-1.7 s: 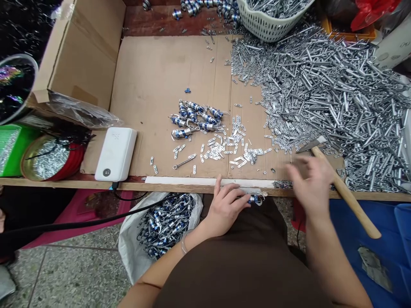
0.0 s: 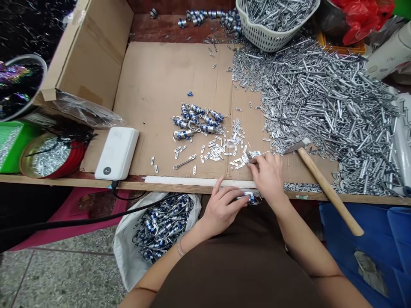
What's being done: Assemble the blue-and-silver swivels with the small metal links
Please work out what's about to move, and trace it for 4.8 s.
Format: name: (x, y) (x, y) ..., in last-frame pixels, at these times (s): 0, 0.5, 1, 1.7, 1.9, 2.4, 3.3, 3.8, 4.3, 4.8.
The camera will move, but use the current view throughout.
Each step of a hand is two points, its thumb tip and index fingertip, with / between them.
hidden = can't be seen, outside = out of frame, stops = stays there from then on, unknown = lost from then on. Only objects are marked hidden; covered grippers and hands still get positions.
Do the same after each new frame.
blue-and-silver swivel: (252, 198) (249, 196) (251, 202) (248, 207) (248, 209) (249, 211) (255, 209) (253, 203) (255, 200) (254, 198)
left hand: (242, 201)/(249, 199) (244, 201)/(249, 198) (247, 200)/(246, 202) (243, 202)/(243, 204) (244, 203)/(245, 206) (245, 207)/(245, 211) (246, 216)/(253, 212) (244, 207)/(252, 206) (244, 201)/(253, 199) (247, 202)/(253, 199)
right hand: (250, 164)/(251, 164) (255, 206)/(251, 208) (257, 202)/(253, 200) (252, 203)/(251, 205) (253, 205)/(251, 205) (256, 208)/(253, 208) (263, 201)/(259, 204) (257, 197)/(256, 202) (264, 170)/(262, 171) (263, 180)/(258, 182)

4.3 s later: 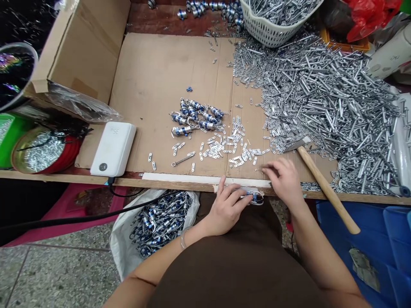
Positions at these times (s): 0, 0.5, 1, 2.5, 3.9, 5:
wooden-handled hammer: (322, 181) (322, 181) (322, 181) (309, 231) (331, 185) (331, 185)
blue-and-silver swivel: hidden hidden hidden hidden (207, 165) (251, 184)
left hand: (243, 199)/(252, 198) (245, 200)/(251, 197) (244, 199)/(250, 200) (244, 200)/(249, 201) (209, 168)/(209, 158) (246, 190)/(251, 186)
right hand: (264, 169)/(261, 170) (262, 178)/(257, 180) (253, 192)/(251, 194) (272, 205)/(266, 189) (255, 164)/(250, 153) (268, 166)/(267, 167)

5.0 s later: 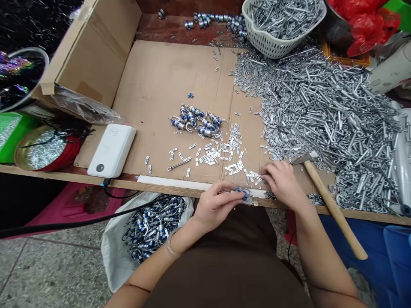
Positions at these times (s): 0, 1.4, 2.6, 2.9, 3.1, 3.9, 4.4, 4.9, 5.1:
wooden-handled hammer: (329, 202) (329, 202) (329, 202) (329, 202) (329, 202) (289, 244) (326, 206) (310, 202) (310, 202)
blue-and-silver swivel: (245, 194) (242, 225) (242, 207) (240, 207) stops
left hand: (239, 200)/(244, 196) (242, 231)/(242, 219) (238, 211)/(237, 207) (238, 210)/(238, 208) (238, 210)/(238, 208) (238, 210)/(237, 208) (238, 210)/(240, 209) (235, 210)/(240, 207) (236, 212)/(239, 202)
right hand: (264, 176)/(263, 177) (249, 217)/(247, 220) (252, 204)/(246, 200) (243, 202)/(246, 202) (259, 192)/(263, 191) (258, 222)/(252, 205) (307, 177)/(313, 165) (256, 183)/(258, 184) (248, 210)/(248, 211)

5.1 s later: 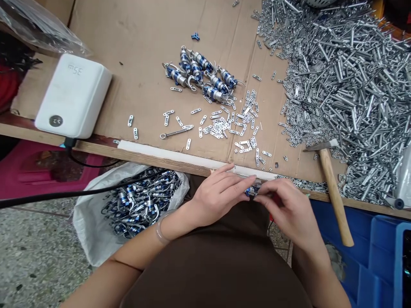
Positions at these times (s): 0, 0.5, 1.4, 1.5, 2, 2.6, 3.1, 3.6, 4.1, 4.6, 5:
wooden-handled hammer: (334, 191) (334, 191) (334, 191) (334, 191) (334, 191) (334, 191) (324, 211) (303, 227) (338, 191) stops
left hand: (249, 195)/(255, 184) (251, 194)/(250, 193) (246, 190)/(249, 181) (246, 190)/(248, 182) (247, 192)/(247, 191) (247, 191)/(249, 187) (247, 191)/(248, 187) (248, 192)/(246, 190) (247, 190)/(251, 190) (246, 190)/(252, 181) (247, 192)/(248, 192)
right hand: (262, 194)/(263, 195) (264, 196)/(263, 193) (266, 169)/(266, 166) (271, 158)/(270, 156) (259, 188)/(247, 179) (262, 179)/(261, 178) (307, 182)/(301, 172) (271, 202)/(265, 184) (302, 159)/(306, 150) (262, 183)/(258, 182) (263, 195)/(260, 188)

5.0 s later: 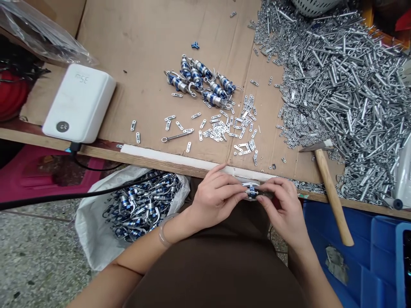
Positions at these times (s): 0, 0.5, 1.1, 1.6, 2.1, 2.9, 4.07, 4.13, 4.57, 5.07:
wooden-handled hammer: (331, 191) (331, 191) (331, 191) (331, 191) (332, 192) (318, 219) (338, 188) stops
left hand: (245, 193)/(247, 193) (248, 199)/(248, 195) (245, 192)/(248, 185) (245, 194)/(247, 192) (246, 193)/(246, 191) (244, 193)/(244, 190) (226, 174)/(241, 161) (231, 179)/(245, 166) (228, 177)/(242, 167) (251, 194)/(255, 195)
right hand: (261, 196)/(258, 189) (259, 195)/(255, 195) (256, 163)/(258, 163) (250, 184)/(246, 185) (318, 164)/(322, 161) (299, 188)/(296, 176) (237, 154)/(236, 154) (241, 168)/(239, 167) (249, 157)/(244, 152) (285, 183)/(285, 178)

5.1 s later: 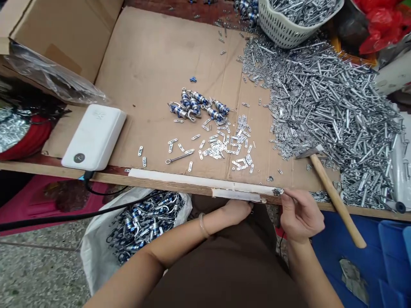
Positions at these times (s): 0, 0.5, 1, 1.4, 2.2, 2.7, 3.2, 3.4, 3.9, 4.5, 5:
wooden-handled hammer: (333, 194) (333, 194) (333, 194) (333, 194) (333, 194) (333, 194) (333, 194) (334, 196) (307, 244) (330, 203) (325, 202)
blue-and-silver swivel: (241, 212) (247, 213) (244, 204) (250, 201) (247, 206) (249, 206) stops
left hand: (254, 207)/(259, 207) (238, 215)/(250, 214) (239, 211)/(249, 200) (245, 207)/(247, 204) (242, 208)/(246, 200) (244, 207)/(246, 200) (244, 207)/(244, 206) (243, 207)/(243, 206) (244, 208)/(243, 206) (243, 207)/(248, 205) (242, 205)/(247, 204)
right hand: (283, 195)/(282, 191) (247, 169)/(243, 168) (256, 215)/(248, 218) (258, 205)/(256, 203) (252, 199)/(252, 202) (255, 176)/(253, 178) (254, 188)/(255, 192) (304, 165)/(317, 160) (269, 218)/(260, 202) (312, 170)/(316, 157) (254, 161)/(253, 164)

